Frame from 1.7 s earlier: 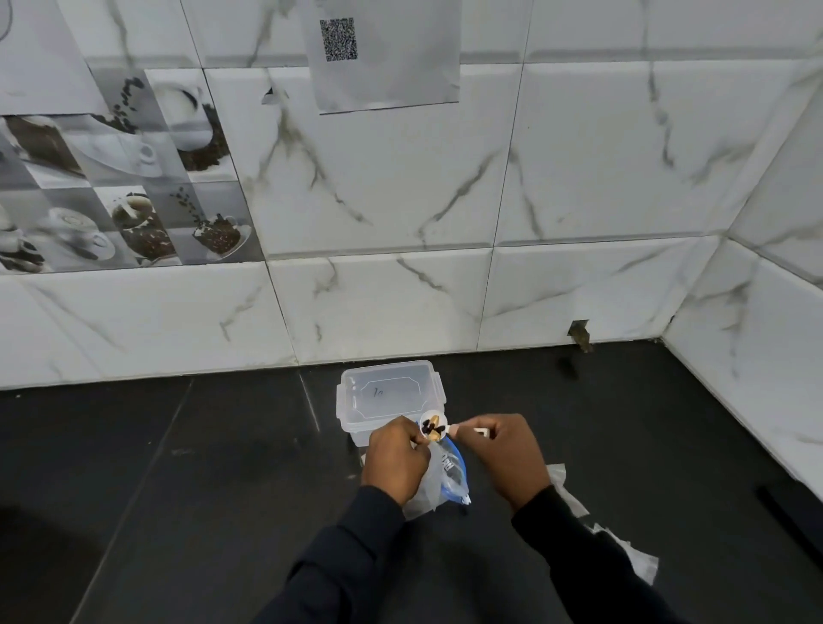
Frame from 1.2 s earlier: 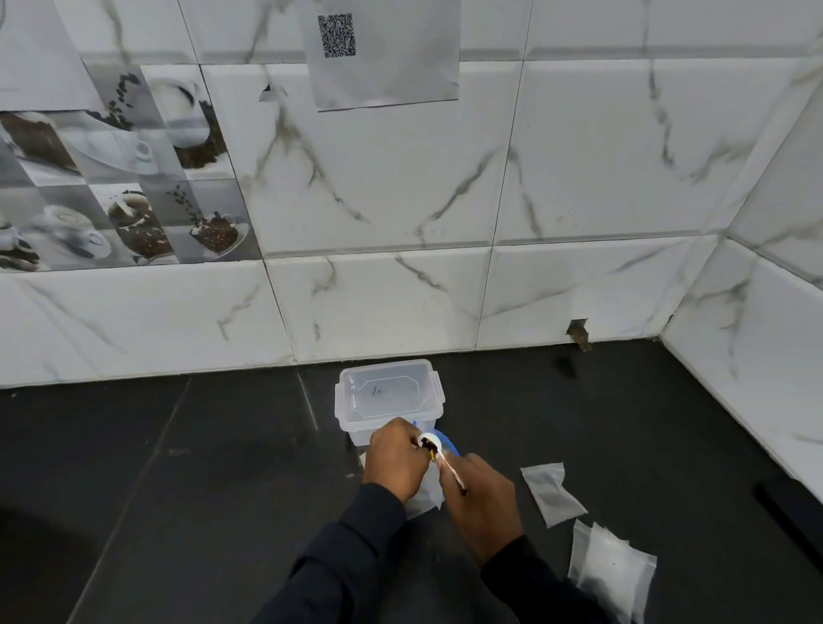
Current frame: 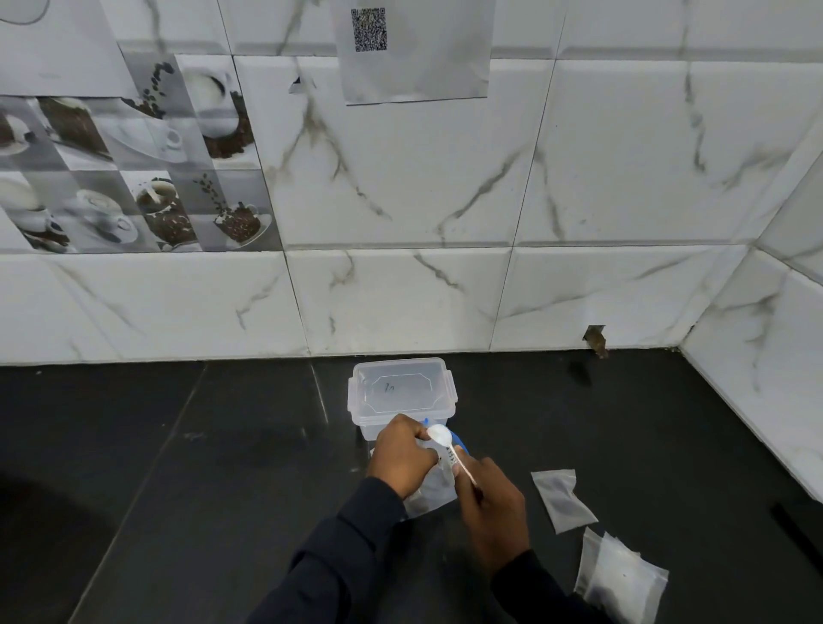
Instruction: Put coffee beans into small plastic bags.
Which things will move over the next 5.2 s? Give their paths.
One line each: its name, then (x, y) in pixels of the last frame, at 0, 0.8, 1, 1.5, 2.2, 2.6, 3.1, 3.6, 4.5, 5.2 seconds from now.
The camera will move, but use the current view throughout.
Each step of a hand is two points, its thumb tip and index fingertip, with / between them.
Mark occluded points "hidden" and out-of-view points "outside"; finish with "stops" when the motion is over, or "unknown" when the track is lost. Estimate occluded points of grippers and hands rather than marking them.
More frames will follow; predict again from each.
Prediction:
white plastic measuring spoon: (450, 449) (436, 477) (439, 488) (438, 479) (442, 483) (445, 485) (448, 468) (486, 451) (457, 455) (494, 439)
small clear plastic bag: (433, 473) (419, 544) (417, 537) (423, 550) (420, 532) (430, 523) (418, 534) (403, 521) (448, 488) (416, 543)
left hand: (426, 450)/(424, 433) (398, 543)/(410, 537) (393, 533)/(406, 522) (399, 549)/(418, 543) (387, 536)/(407, 524) (401, 527)/(419, 510) (389, 536)/(407, 527) (391, 509)/(403, 505) (436, 457)/(441, 459) (397, 528)/(418, 520)
right hand: (461, 475)/(454, 476) (458, 480)/(460, 488) (460, 488)/(453, 491) (466, 474)/(475, 479) (472, 487)/(466, 495) (472, 489)/(486, 491) (473, 472)/(485, 475) (502, 458)/(500, 466) (476, 476)/(474, 474) (511, 443)/(509, 454)

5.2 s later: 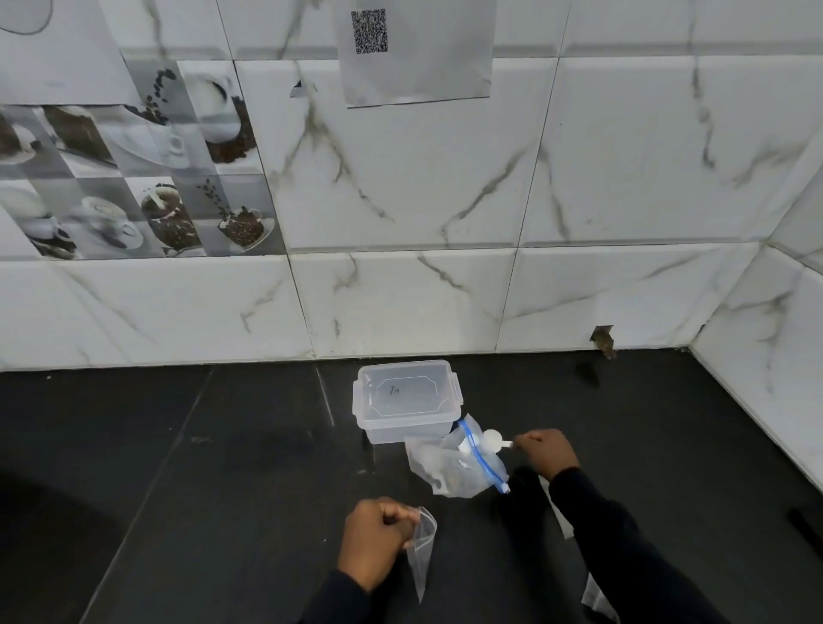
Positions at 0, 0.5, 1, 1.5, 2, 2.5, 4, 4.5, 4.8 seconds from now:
white plastic measuring spoon: (500, 443) (478, 451) (450, 466) (450, 466) (450, 466) (450, 466) (450, 466) (450, 466) (439, 467)
small clear plastic bag: (422, 549) (435, 554) (562, 474) (713, 453) (763, 478) (643, 579) (594, 550) stops
small clear plastic bag: (561, 515) (561, 515) (561, 515) (561, 515) (561, 515) (561, 515) (508, 427) (412, 493) (444, 525)
left hand: (403, 534)/(424, 526) (418, 536)/(434, 535) (523, 447)/(541, 441) (624, 436)/(627, 424) (656, 451)/(657, 461) (592, 568)/(588, 575) (495, 422)/(504, 421) (388, 473)/(396, 479) (419, 516)/(431, 512)
right hand: (518, 446)/(516, 458) (495, 448)/(504, 460) (523, 495)/(542, 457) (668, 456)/(694, 416) (738, 465)/(724, 475) (647, 599)/(637, 610) (525, 421)/(533, 444) (505, 469)/(495, 475) (481, 478)/(478, 485)

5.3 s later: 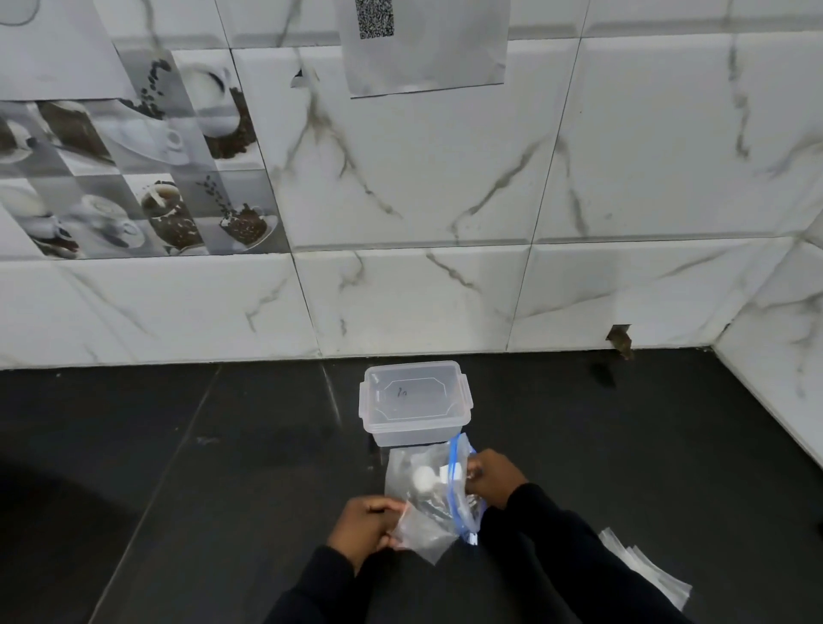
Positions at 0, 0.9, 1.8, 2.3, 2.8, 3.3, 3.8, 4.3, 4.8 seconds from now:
white plastic measuring spoon: (437, 479) (451, 475) (479, 473) (510, 458) (475, 475) (523, 455) (446, 490) stops
small clear plastic bag: (423, 533) (415, 556) (415, 533) (458, 511) (465, 501) (418, 514) (416, 549) (418, 544) (433, 527)
left hand: (399, 528)/(410, 521) (387, 522)/(408, 524) (398, 526)/(399, 526) (435, 493)/(452, 485) (453, 480)/(460, 473) (398, 496)/(405, 494) (392, 539)/(403, 534) (393, 533)/(409, 522) (411, 511)/(425, 500)
right hand: (472, 481)/(476, 489) (476, 489)/(475, 498) (500, 476)/(497, 486) (529, 459)/(529, 472) (483, 502)/(487, 499) (538, 465)/(536, 468) (464, 502)/(460, 512) (477, 505)/(467, 511) (460, 495)/(465, 482)

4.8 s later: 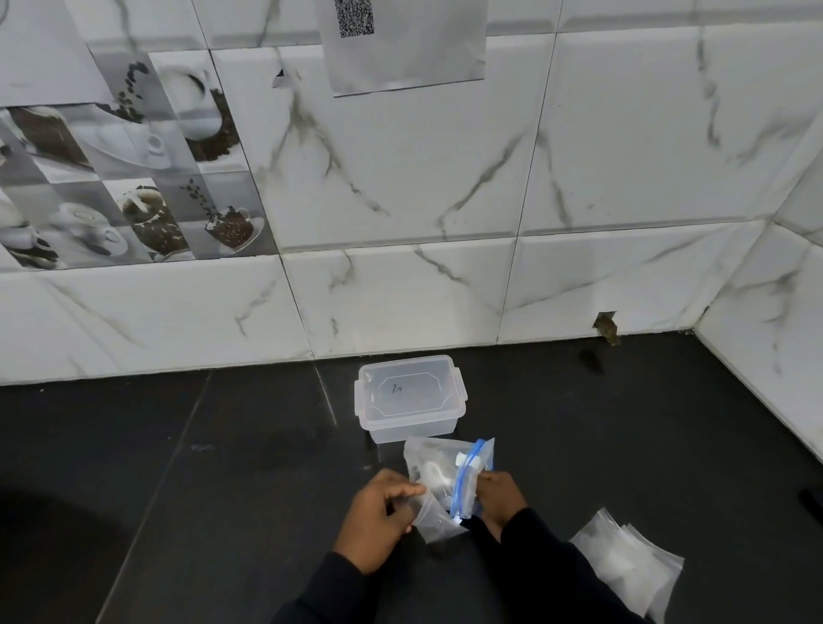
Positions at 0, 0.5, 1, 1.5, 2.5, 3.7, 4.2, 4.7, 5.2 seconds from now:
white plastic measuring spoon: (446, 479) (446, 469) (445, 477) (449, 481) hidden (506, 475) (476, 449) (516, 432) (453, 469)
clear bag with blue zipper: (450, 473) (450, 473) (450, 473) (459, 466) (474, 468) (457, 481) stops
small clear plastic bag: (435, 517) (420, 503) (415, 508) (439, 511) (468, 504) (419, 545) (463, 485) (445, 479) (431, 523)
left hand: (412, 504)/(425, 492) (403, 487)/(413, 480) (398, 485)/(405, 489) (413, 483)/(429, 476) (432, 482)/(462, 456) (396, 531)/(398, 523) (441, 473)/(456, 457) (424, 468)/(435, 457) (406, 511)/(414, 508)
right hand: (459, 485)/(463, 473) (469, 488)/(461, 483) (473, 496)/(460, 490) (476, 493)/(464, 492) (466, 474)/(472, 479) (521, 477)/(521, 490) (492, 459)/(494, 462) (533, 449)/(530, 449) (478, 478)/(475, 488)

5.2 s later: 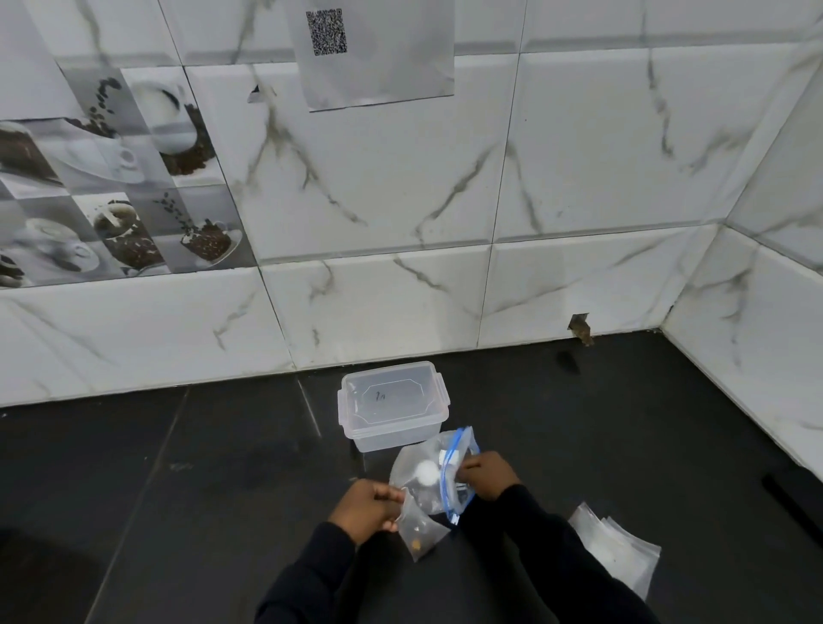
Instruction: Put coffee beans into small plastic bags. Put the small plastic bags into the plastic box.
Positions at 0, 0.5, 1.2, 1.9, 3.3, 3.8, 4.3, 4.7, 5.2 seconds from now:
white plastic measuring spoon: (438, 473) (428, 481) (428, 481) (428, 481) (439, 456) (457, 418) (486, 394) (478, 404) (478, 404)
clear bag with blue zipper: (435, 472) (435, 472) (435, 472) (435, 472) (435, 480) (436, 466) (424, 496) (419, 498) (407, 492)
small clear plastic bag: (418, 528) (395, 499) (521, 401) (601, 543) hidden hidden hidden hidden (586, 521)
left hand: (393, 517)/(401, 514) (400, 456)/(411, 464) (482, 374)/(479, 377) (562, 549)/(551, 547) (417, 471)/(416, 467) (409, 470)/(417, 453) (399, 509)/(411, 485) (398, 505)/(405, 480) (397, 494)/(368, 476)
right hand: (463, 480)/(460, 491) (425, 477)/(409, 452) (516, 362)/(520, 339) (598, 548)/(601, 562) (456, 467)/(459, 468) (475, 418)/(462, 421) (495, 418)/(501, 419) (481, 432)/(489, 426) (416, 504)/(435, 498)

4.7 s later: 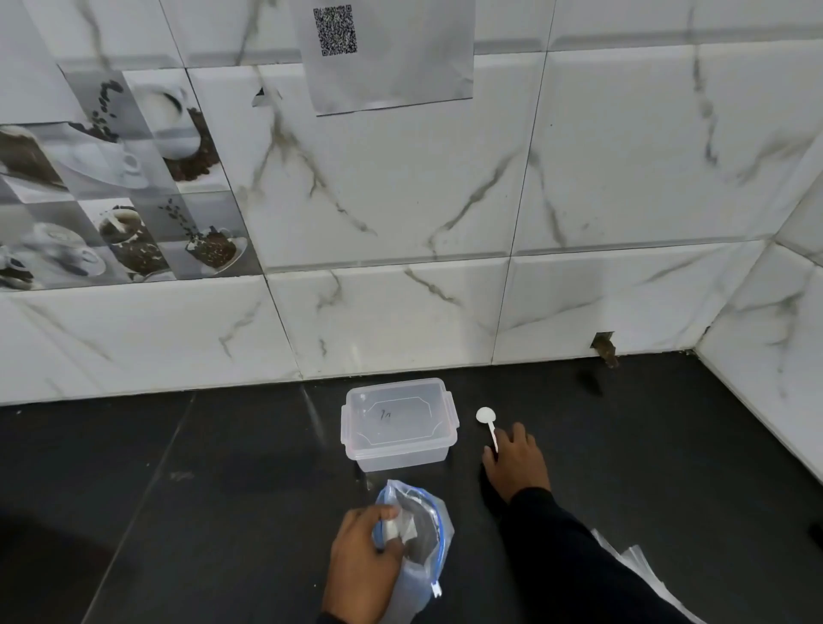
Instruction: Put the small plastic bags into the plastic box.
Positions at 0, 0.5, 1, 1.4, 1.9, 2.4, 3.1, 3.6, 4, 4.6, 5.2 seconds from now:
clear bag with blue zipper: (415, 547) (405, 539) (397, 531) (412, 547) (424, 556) (422, 532) (416, 535) (452, 579) (449, 582) (425, 550) (442, 522)
left hand: (396, 543)/(404, 515) (395, 532)/(364, 511) (378, 507)/(376, 513) (382, 532)/(357, 541) (360, 534)/(388, 542) (369, 522)/(386, 494) (387, 507)/(372, 500) (447, 496)/(447, 503) (447, 508)/(442, 519) (392, 525)/(388, 532) (403, 580)/(389, 491)
right hand: (492, 458)/(501, 453) (413, 550)/(435, 542) (426, 548)/(415, 542) (459, 529)/(445, 525) (468, 522)/(467, 503) (469, 479)/(464, 465) (461, 487)/(459, 478) (453, 501)/(448, 501) (455, 507)/(450, 516) (490, 489)/(483, 493) (514, 470)/(503, 474)

